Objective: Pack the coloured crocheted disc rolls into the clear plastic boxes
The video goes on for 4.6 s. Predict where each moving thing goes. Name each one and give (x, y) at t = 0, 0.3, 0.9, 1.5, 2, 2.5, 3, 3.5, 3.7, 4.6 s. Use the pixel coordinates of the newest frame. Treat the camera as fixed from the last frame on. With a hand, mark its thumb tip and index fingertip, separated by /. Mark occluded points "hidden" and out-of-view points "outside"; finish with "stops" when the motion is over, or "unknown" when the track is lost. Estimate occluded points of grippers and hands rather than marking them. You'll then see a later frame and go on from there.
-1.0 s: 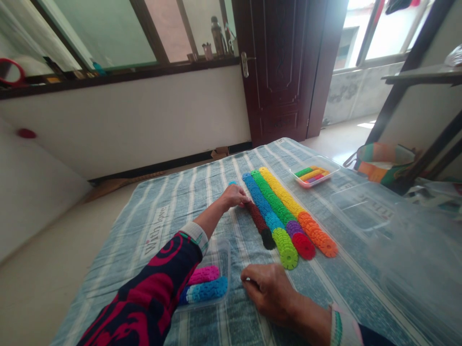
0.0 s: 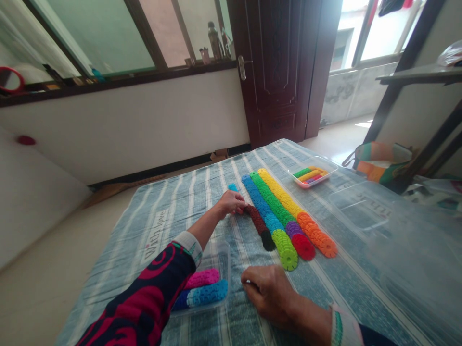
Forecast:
small stack of brown discs: (245, 209) (245, 208) (244, 207) (244, 207) (224, 218) (221, 280) (226, 283) (227, 283) (227, 283) (218, 286)
left hand: (248, 205)/(246, 206) (248, 205)/(245, 205) (247, 204)/(244, 204) (247, 205)/(244, 204) (227, 216)/(223, 214) (223, 273)/(219, 272) (227, 276)/(223, 282) (227, 280)/(231, 282) (227, 282)/(231, 283) (175, 256)/(180, 256)

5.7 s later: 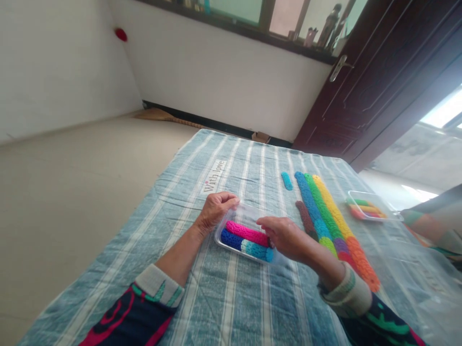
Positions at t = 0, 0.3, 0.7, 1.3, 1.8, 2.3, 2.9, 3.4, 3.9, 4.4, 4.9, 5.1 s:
right hand: (269, 232)/(254, 228) (268, 232)/(253, 229) (274, 241)/(266, 244) (273, 241)/(265, 244) (273, 244)/(265, 244) (275, 242)/(265, 244) (266, 238)/(258, 241) (262, 226)/(253, 223) (296, 188)/(289, 180) (291, 187)/(284, 181) stops

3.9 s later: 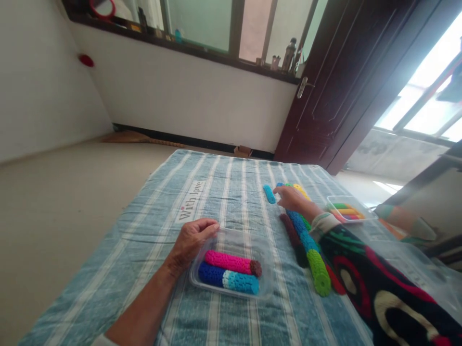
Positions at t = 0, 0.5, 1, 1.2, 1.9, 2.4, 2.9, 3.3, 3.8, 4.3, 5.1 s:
small stack of turquoise discs: (271, 199) (270, 198) (270, 198) (271, 198) (269, 198) (248, 219) (215, 251) (214, 251) (215, 246) stops
left hand: (220, 226)/(221, 229) (220, 227)/(221, 230) (220, 227)/(221, 229) (220, 227)/(221, 229) (220, 228)/(221, 230) (219, 227)/(221, 235) (219, 224)/(218, 238) (220, 226)/(221, 235) stops
right hand: (281, 202)/(273, 194) (276, 201)/(269, 196) (276, 201)/(269, 197) (277, 201)/(270, 197) (273, 201)/(269, 199) (224, 245)/(224, 255) (221, 245)/(220, 252) (223, 245)/(218, 249) (243, 216)/(239, 219) (273, 200)/(268, 191) (273, 199)/(268, 193)

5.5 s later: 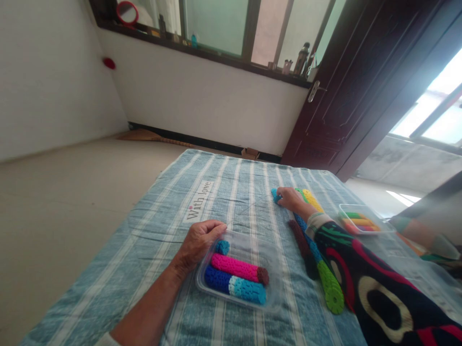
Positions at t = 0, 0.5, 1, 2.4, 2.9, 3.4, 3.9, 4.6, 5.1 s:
small stack of turquoise discs: (277, 199) (275, 200) (243, 237) (230, 251) stops
small stack of turquoise discs: (277, 198) (277, 198) (277, 198) (277, 198) (277, 198) (277, 198) (276, 195) (273, 197) (229, 251)
right hand: (281, 202)/(277, 197) (280, 201)/(275, 199) (247, 233)/(244, 237) (238, 250)/(240, 256) (238, 252)/(240, 258) (281, 199)/(277, 193) (278, 200)/(275, 193) (275, 201)/(274, 199) (233, 254)/(236, 258)

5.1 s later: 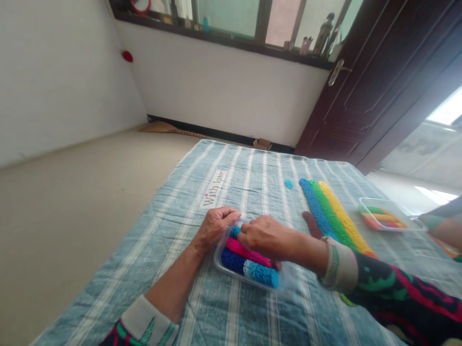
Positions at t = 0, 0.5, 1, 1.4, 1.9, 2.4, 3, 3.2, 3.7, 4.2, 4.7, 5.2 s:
small stack of turquoise discs: (289, 184) (289, 184) (289, 184) (289, 184) (288, 182) (287, 181) (287, 183) (288, 183) (269, 215) (253, 237) (256, 240) (257, 241)
right hand: (246, 238)/(248, 242) (251, 235)/(252, 242) (255, 244)/(254, 246) (252, 242)/(252, 245) (281, 194)/(277, 194) (289, 188)/(281, 179) (290, 186)/(284, 182) (290, 186)/(285, 182) (270, 215)/(265, 218) (257, 249)/(259, 250) (269, 248)/(264, 249) (272, 250)/(264, 249)

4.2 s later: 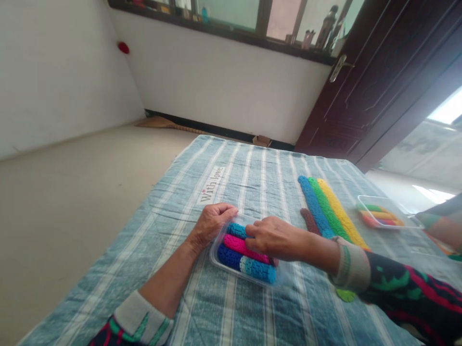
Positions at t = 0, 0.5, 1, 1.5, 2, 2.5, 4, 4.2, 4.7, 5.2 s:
right hand: (254, 246)/(256, 247) (266, 245)/(261, 246) (269, 247)/(261, 246) (259, 240)/(255, 242) (259, 237)/(254, 242) (255, 235)/(249, 237) (333, 261)/(326, 265) (328, 244)/(324, 246) (330, 259)/(322, 253) (328, 259)/(321, 249)

